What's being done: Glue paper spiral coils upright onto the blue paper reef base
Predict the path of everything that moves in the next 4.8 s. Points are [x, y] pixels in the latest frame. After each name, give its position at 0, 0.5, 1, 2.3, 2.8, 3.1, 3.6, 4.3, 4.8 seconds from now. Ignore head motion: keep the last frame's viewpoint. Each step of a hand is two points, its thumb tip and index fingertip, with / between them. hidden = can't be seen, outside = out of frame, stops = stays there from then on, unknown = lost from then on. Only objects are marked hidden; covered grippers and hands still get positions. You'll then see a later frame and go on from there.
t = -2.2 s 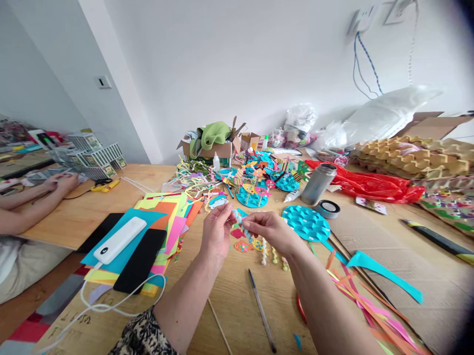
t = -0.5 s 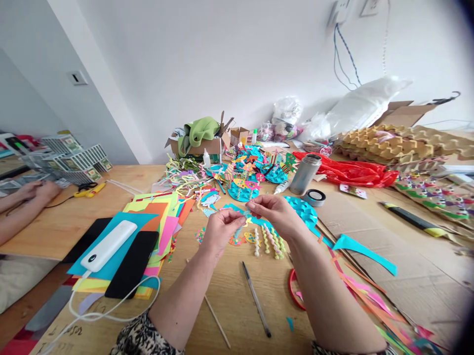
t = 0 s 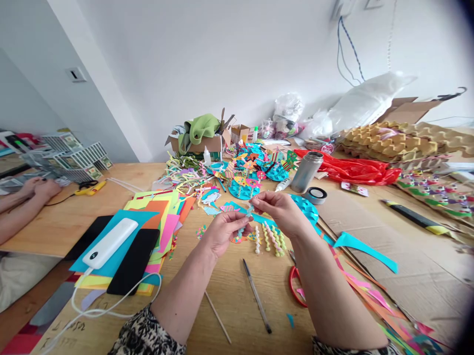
pale blue paper spiral coil: [245, 221] [254, 202] [251, 203] [253, 201] [250, 204] [255, 208] [248, 232] [250, 239] [250, 239]
ballpoint pen: [256, 295] [256, 295] [256, 295] [256, 295] [256, 295] [256, 295] [256, 295] [256, 295] [290, 255]
left hand: [252, 220]/[252, 222] [248, 214]/[245, 208] [244, 211]/[240, 208] [247, 216]/[244, 218] [245, 214]/[241, 212] [228, 206]/[225, 204] [225, 230]/[221, 227] [220, 251]/[218, 245] [213, 263]/[214, 259]
right hand: [251, 202]/[252, 207] [267, 188]/[267, 194] [261, 193]/[252, 192] [245, 212]/[244, 218] [247, 206]/[246, 212] [246, 217]/[248, 214] [247, 244]/[249, 226] [266, 254]/[273, 264] [293, 264]/[297, 274]

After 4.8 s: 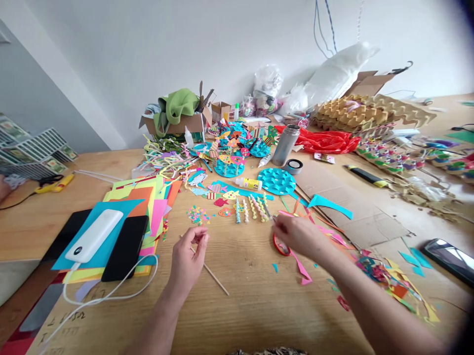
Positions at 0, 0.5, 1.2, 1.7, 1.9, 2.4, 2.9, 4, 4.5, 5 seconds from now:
round blue paper reef base: [276, 181] [276, 181] [276, 181] [280, 179] [279, 179] [291, 166] [217, 215] [210, 224] stops
ballpoint pen: [273, 218] [295, 210] [308, 216] hidden hidden hidden [290, 189] stops
left hand: [207, 235]/[207, 232] [208, 238]/[208, 233] [208, 239]/[208, 233] [208, 238]/[208, 233] [209, 239]/[210, 235] [210, 240]/[211, 235] [225, 248]/[227, 233] [221, 247]/[225, 243] [219, 248]/[222, 249] [220, 249]/[223, 250]
right hand: [275, 225]/[279, 233] [286, 228]/[296, 231] [301, 228]/[309, 238] [293, 181]/[296, 188] [290, 178]/[292, 179] [306, 166]/[308, 173] [242, 215]/[245, 225] [232, 233]/[232, 240] [227, 249]/[224, 252] [226, 247]/[226, 250]

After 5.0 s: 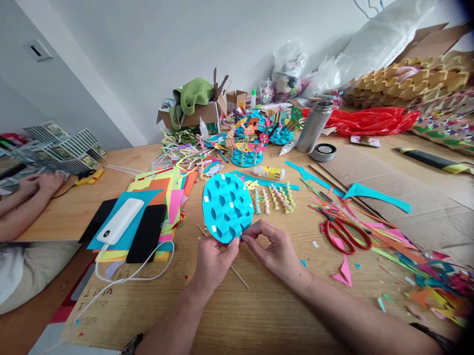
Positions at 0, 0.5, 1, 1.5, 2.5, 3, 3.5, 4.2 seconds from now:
round blue paper reef base: [228, 207] [228, 207] [228, 208] [230, 208] [230, 208] [230, 208] [230, 212] [239, 205]
left hand: [238, 239]/[241, 240] [238, 237]/[242, 241] [239, 236]/[243, 240] [239, 236]/[242, 240] [239, 236]/[242, 238] [239, 235]/[243, 239] [229, 231]/[235, 237] [237, 236]/[238, 251]

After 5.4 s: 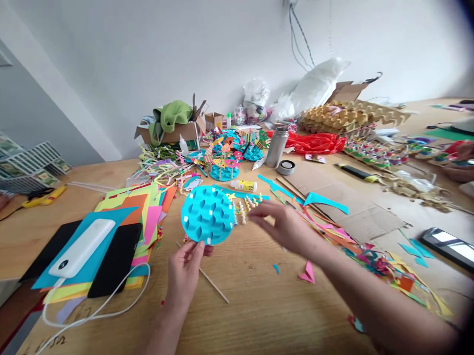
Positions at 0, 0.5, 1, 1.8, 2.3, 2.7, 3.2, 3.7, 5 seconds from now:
round blue paper reef base: [208, 215] [205, 213] [205, 214] [202, 215] [214, 216] [217, 216] [216, 216] [217, 215] [219, 221]
left hand: [204, 241]/[208, 244] [201, 240]/[206, 241] [200, 238]/[201, 236] [203, 239]/[204, 233] [213, 242]/[212, 236] [214, 244]/[213, 237] [215, 243]/[214, 237] [215, 243]/[213, 237] [219, 244]/[215, 241]
right hand: [255, 216]/[250, 219] [294, 173]/[295, 169] unknown

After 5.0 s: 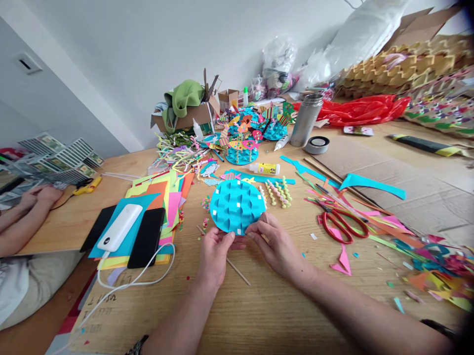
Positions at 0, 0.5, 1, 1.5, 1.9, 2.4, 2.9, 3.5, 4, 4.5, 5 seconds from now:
round blue paper reef base: [238, 207] [238, 207] [238, 207] [238, 207] [236, 205] [235, 204] [236, 205] [235, 205] [235, 206] [235, 204] [221, 202]
left hand: [239, 230]/[235, 227] [239, 230]/[236, 227] [239, 231]/[236, 227] [240, 231]/[238, 228] [237, 230]/[235, 226] [237, 230]/[235, 228] [238, 230]/[236, 228] [239, 230]/[237, 227] [240, 231]/[238, 227] [239, 230]/[237, 226] [228, 224]/[225, 221]
right hand: [251, 232]/[247, 237] [251, 231]/[247, 237] [250, 230]/[248, 237] [249, 232]/[246, 239] [252, 230]/[246, 234] [251, 231]/[245, 235] [250, 231]/[249, 238] [250, 230]/[247, 237] [248, 229]/[247, 236] [250, 231]/[246, 237] [268, 225]/[264, 232]

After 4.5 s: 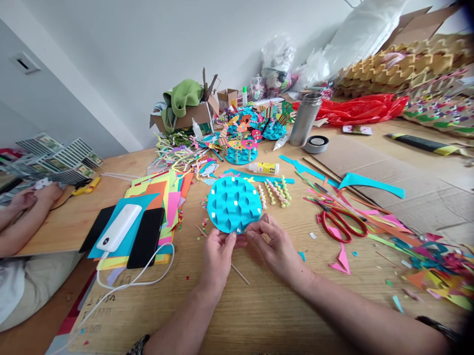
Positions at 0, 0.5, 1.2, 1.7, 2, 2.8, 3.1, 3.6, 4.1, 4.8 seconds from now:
round blue paper reef base: [234, 204] [221, 202] [224, 203] [223, 202] [223, 202] [224, 202] [225, 203] [237, 209] [231, 206] [226, 202]
left hand: [239, 230]/[237, 226] [227, 224]/[224, 221] [227, 225]/[224, 222] [226, 225]/[223, 222] [227, 225]/[223, 222] [227, 226]/[223, 223] [227, 226]/[224, 223] [227, 229]/[228, 226] [243, 232]/[245, 229] [238, 228]/[240, 224]
right hand: [249, 231]/[245, 236] [267, 225]/[264, 231] [266, 238]/[255, 239] [269, 232]/[261, 239] [269, 237]/[254, 240] [266, 239]/[264, 244] [262, 239]/[261, 244] [266, 215]/[267, 217] [253, 222]/[254, 226] [250, 227]/[248, 231]

